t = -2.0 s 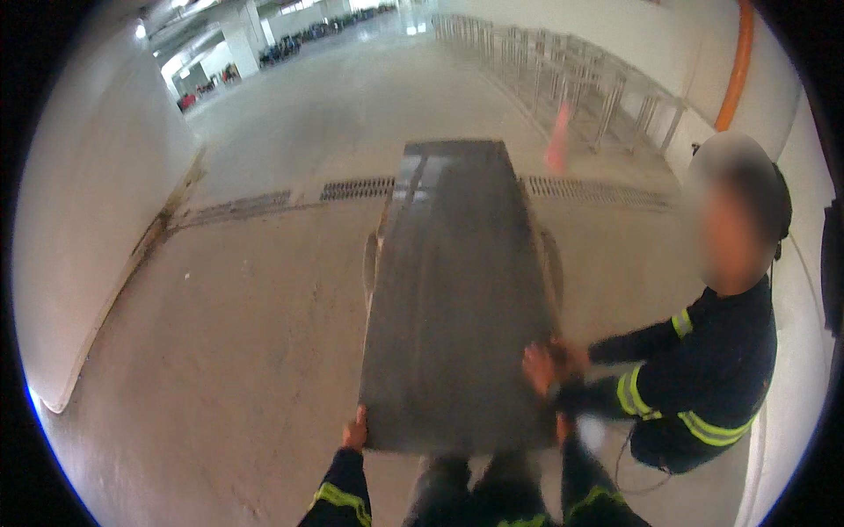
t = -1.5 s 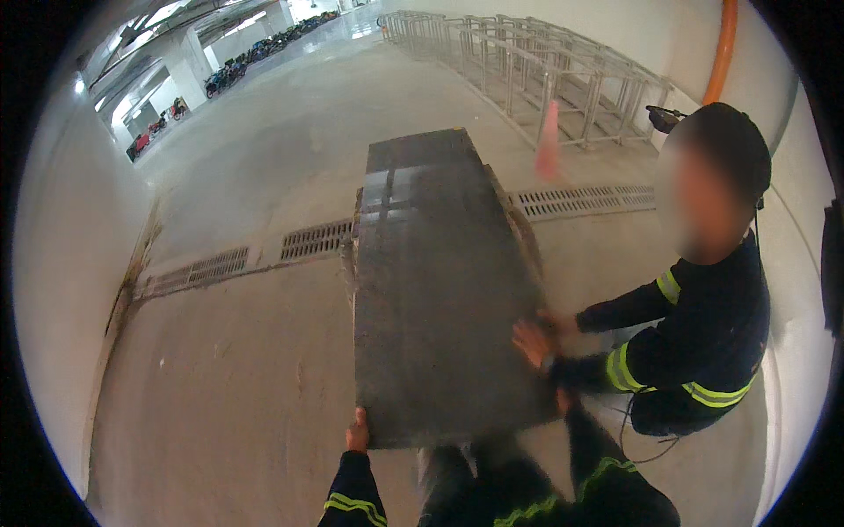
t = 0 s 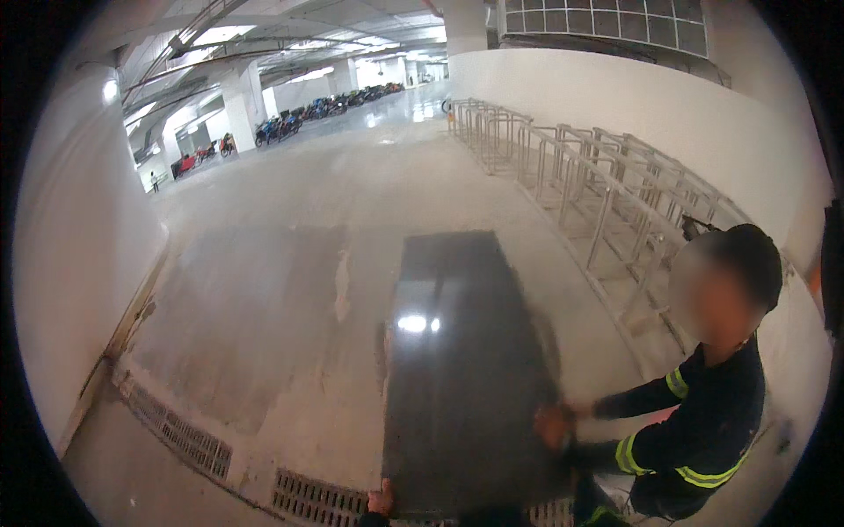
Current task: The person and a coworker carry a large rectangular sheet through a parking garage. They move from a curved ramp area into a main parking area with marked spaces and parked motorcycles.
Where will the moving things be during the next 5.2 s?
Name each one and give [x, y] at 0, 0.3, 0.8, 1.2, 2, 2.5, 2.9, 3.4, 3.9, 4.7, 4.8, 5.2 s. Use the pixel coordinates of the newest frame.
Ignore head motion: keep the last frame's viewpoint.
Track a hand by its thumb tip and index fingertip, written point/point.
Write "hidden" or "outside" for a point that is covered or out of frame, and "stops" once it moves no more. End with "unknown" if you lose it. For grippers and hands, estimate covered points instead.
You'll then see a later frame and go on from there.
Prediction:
large dark gray rectangular slab with wheeled cart: [467, 366] [454, 303] [428, 239] [419, 221] [402, 192] [391, 180] [387, 170] [377, 158] [373, 151] [373, 142] stops
left hand: [386, 488]/[375, 493] [380, 409]/[375, 415] [380, 313]/[379, 337] [375, 286]/[374, 309] [366, 232]/[364, 249] [359, 208]/[357, 223] [357, 195]/[354, 209] [352, 176]/[347, 184] [346, 166]/[343, 175] [349, 156]/[348, 164] [350, 153]/[348, 161] [349, 148]/[347, 156]
right hand: [540, 427]/[540, 411] [529, 355]/[521, 341] [504, 279]/[492, 272] [491, 255]/[476, 248] [451, 225]/[442, 219] [435, 206]/[430, 206] [422, 194]/[416, 192] [410, 178]/[412, 178] [401, 166]/[404, 175] [396, 151]/[400, 158] stops

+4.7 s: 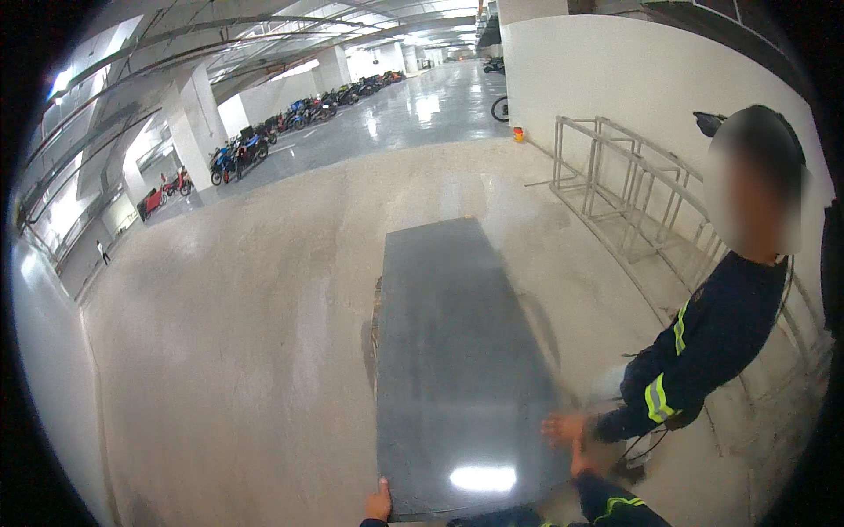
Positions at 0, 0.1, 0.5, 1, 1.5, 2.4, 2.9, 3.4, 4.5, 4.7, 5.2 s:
large dark gray rectangular slab with wheeled cart: [455, 360] [450, 340] [426, 281] [415, 231] [410, 200] [409, 164] [407, 149] [407, 143] [399, 128] [399, 125] [400, 116]
left hand: [384, 480]/[384, 497] [378, 457]/[379, 476] [359, 372]/[358, 398] [361, 294]/[358, 315] [357, 248]/[354, 268] [370, 194]/[367, 209] [375, 172]/[372, 185] [379, 158]/[377, 169] [373, 141]/[371, 149] [374, 137]/[372, 145] [377, 126]/[374, 131]
right hand: [578, 441]/[581, 450] [566, 424]/[569, 435] [524, 367]/[536, 380] [496, 297]/[506, 316] [468, 241]/[475, 259] [452, 193]/[458, 205] [444, 165]/[437, 169] [439, 159]/[440, 160] [422, 136]/[424, 145] [421, 132]/[424, 140] [417, 120]/[419, 126]

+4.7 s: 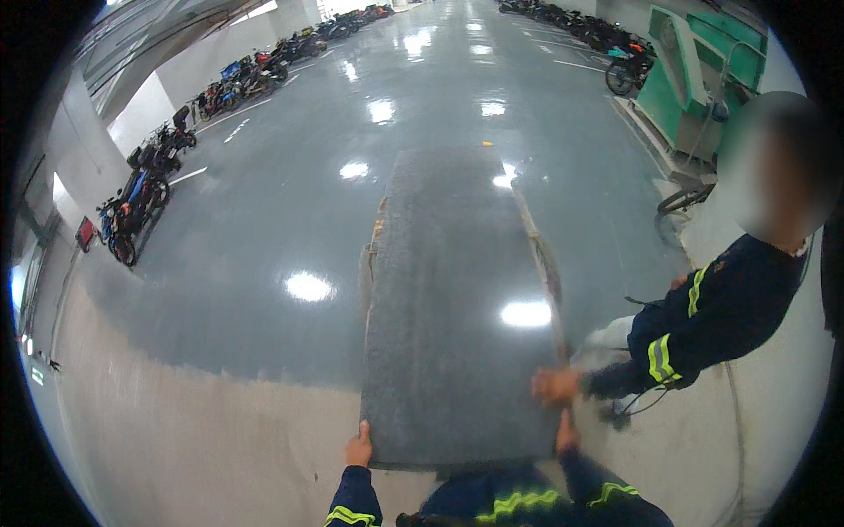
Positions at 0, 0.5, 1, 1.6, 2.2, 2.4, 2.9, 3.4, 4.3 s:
large dark gray rectangular slab with wheeled cart: [456, 300] [443, 205] [441, 152] [443, 121] [432, 106] [432, 95] [432, 77] [431, 69] [433, 57]
left hand: [365, 423]/[363, 440] [355, 292]/[349, 312] [369, 212]/[366, 233] [381, 162]/[373, 177] [387, 132]/[382, 147] [392, 118]/[388, 132] [395, 98]/[391, 108] [400, 84]/[397, 93] [407, 69]/[404, 77]
right hand: [566, 411]/[564, 429] [537, 289]/[539, 314] [517, 214]/[519, 239] [498, 162]/[502, 181] [481, 141]/[488, 155] [477, 121]/[483, 135] [467, 96]/[471, 107] [463, 85]/[467, 95] [457, 68]/[462, 76]

